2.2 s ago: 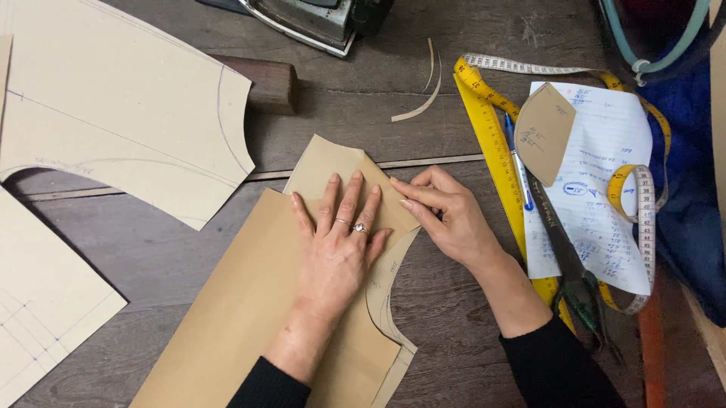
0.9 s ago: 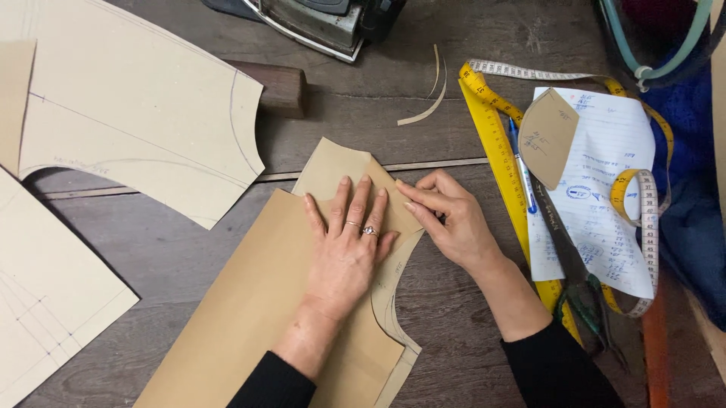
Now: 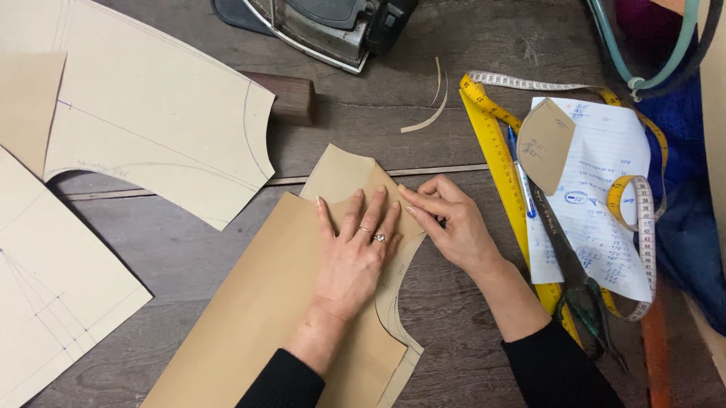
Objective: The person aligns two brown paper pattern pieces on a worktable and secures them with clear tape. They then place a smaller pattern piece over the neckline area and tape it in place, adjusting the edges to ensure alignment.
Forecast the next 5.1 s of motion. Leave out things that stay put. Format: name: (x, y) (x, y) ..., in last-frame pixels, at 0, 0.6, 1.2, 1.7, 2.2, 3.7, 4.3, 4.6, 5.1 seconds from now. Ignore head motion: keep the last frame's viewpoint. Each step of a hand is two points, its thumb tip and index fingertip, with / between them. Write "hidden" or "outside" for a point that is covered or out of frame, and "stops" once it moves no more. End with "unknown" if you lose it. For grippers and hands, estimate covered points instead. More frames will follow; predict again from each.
brown paper front bodice pattern: (286, 312) (277, 322) (273, 336) (275, 342) stops
tan paper back bodice pattern: (388, 297) (388, 297) (388, 297) (388, 297) (385, 309) (384, 315) stops
right hand: (411, 207)/(400, 187) (411, 210)/(402, 189) (466, 302)/(458, 284) (439, 379)/(434, 362) (422, 372)/(423, 358) (413, 358)/(418, 367) (412, 365)/(421, 384) (414, 367)/(418, 385) (414, 367)/(418, 390)

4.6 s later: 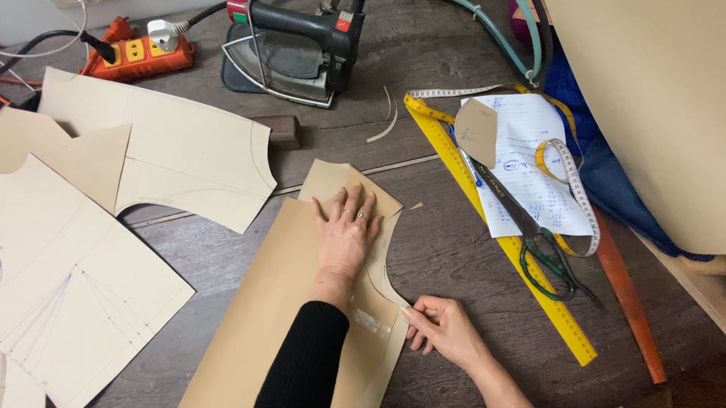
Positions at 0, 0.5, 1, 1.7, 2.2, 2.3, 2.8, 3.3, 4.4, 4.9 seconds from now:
right hand: (405, 312)/(412, 327) (405, 310)/(412, 330) (409, 307)/(413, 330) (410, 304)/(411, 328) (410, 306)/(412, 329) (410, 306)/(412, 329) (407, 308)/(412, 329) (407, 205)/(406, 197) (397, 200)/(399, 197) (398, 200)/(401, 197)

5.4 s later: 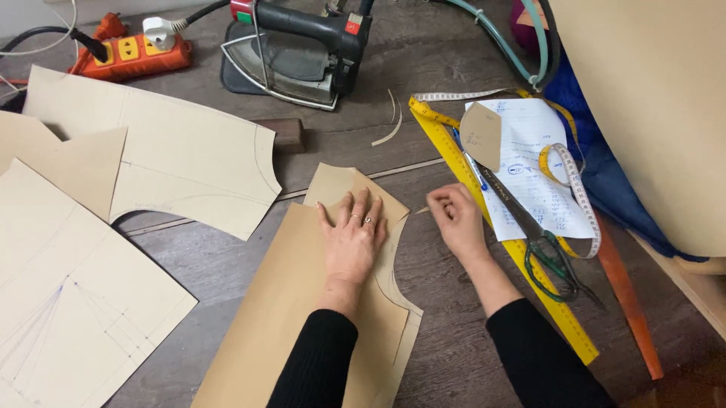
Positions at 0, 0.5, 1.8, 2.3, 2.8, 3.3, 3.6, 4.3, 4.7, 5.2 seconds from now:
tiny brown paper scrap: (422, 211) (421, 211) (381, 121) stops
left hand: (383, 222)/(379, 200) (381, 222)/(378, 200) (381, 219)/(378, 199) (383, 220)/(379, 198) (382, 220)/(378, 198) (381, 220)/(378, 198) (379, 219)/(377, 196) (363, 216)/(350, 192) (358, 225)/(352, 211) (358, 223)/(352, 213)
right hand: (432, 199)/(432, 196) (430, 215)/(429, 208) (406, 202)/(410, 196) (407, 205)/(408, 201) (403, 206)/(407, 204) (371, 184)/(379, 183) (364, 181)/(373, 178) (398, 253)/(387, 232) (387, 211)/(382, 182) (370, 204)/(373, 173)

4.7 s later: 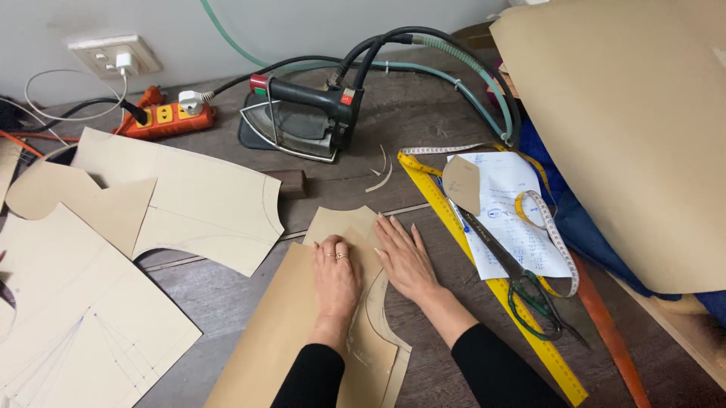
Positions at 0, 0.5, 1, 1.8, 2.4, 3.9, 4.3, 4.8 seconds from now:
brown paper front bodice pattern: (298, 334) (299, 334) (297, 337) (311, 359) (330, 365) (397, 352) (429, 345) (438, 353)
tan paper back bodice pattern: (377, 315) (377, 315) (377, 315) (377, 315) (325, 234) (316, 316) (332, 327) (340, 359)
left hand: (354, 264)/(348, 251) (353, 262)/(348, 252) (354, 263)/(347, 252) (231, 395)/(226, 378) (268, 393)/(269, 395) (359, 407)/outside outside (298, 323)/(281, 307)
right hand: (378, 251)/(374, 225) (364, 245)/(366, 216) (388, 278)/(395, 251) (436, 378)/(420, 374) (432, 371)/(420, 363) (451, 340)/(465, 352) (475, 316)/(497, 321) (478, 321)/(484, 326)

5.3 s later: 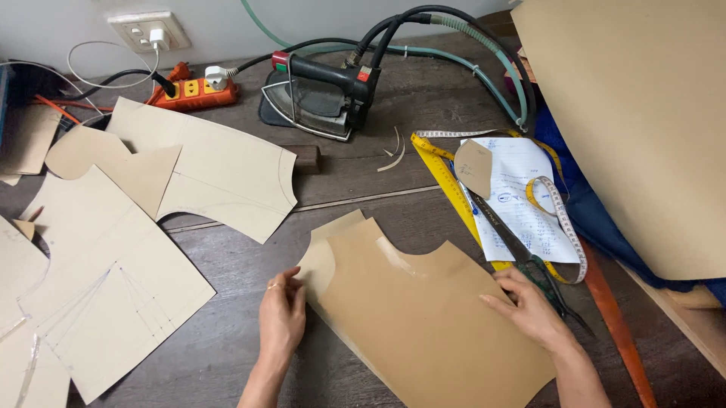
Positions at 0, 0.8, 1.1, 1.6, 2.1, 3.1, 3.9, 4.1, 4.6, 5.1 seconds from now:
brown paper front bodice pattern: (437, 326) (440, 285) (439, 233) (363, 108) (327, 106) (332, 112) (319, 113) (318, 111) (334, 114) (327, 113)
tan paper back bodice pattern: (340, 323) (415, 308) stops
left hand: (300, 289)/(299, 272) (315, 272)/(318, 223) (344, 295)/(356, 269) (326, 248)/(307, 232) (314, 234)/(307, 233) (303, 210)/(302, 218) stops
right hand: (482, 298)/(485, 299) (496, 235)/(476, 224) (502, 189)/(495, 196) (442, 116)/(437, 131) (403, 103)/(398, 108) (363, 217)/(366, 206) (337, 261)/(337, 236) stops

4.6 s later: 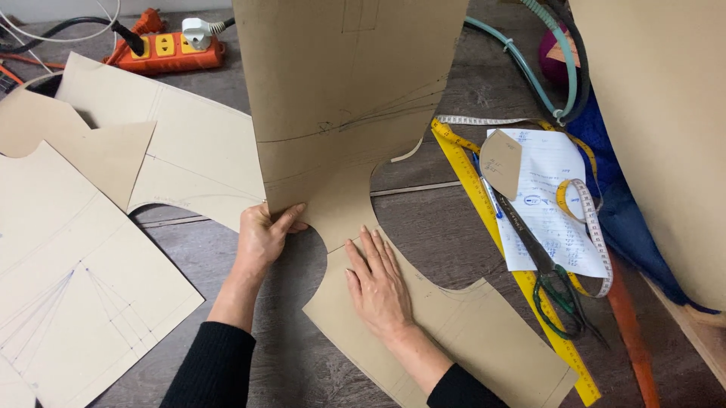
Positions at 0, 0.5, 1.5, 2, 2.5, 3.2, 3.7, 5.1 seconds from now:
brown paper front bodice pattern: (346, 91) (338, 90) (329, 84) (332, 87) (338, 90) stops
left hand: (302, 208)/(301, 221) (303, 208)/(302, 218) (301, 205)/(299, 211) (294, 203)/(271, 184) (318, 218)/(312, 215) (335, 246)/(324, 248) stops

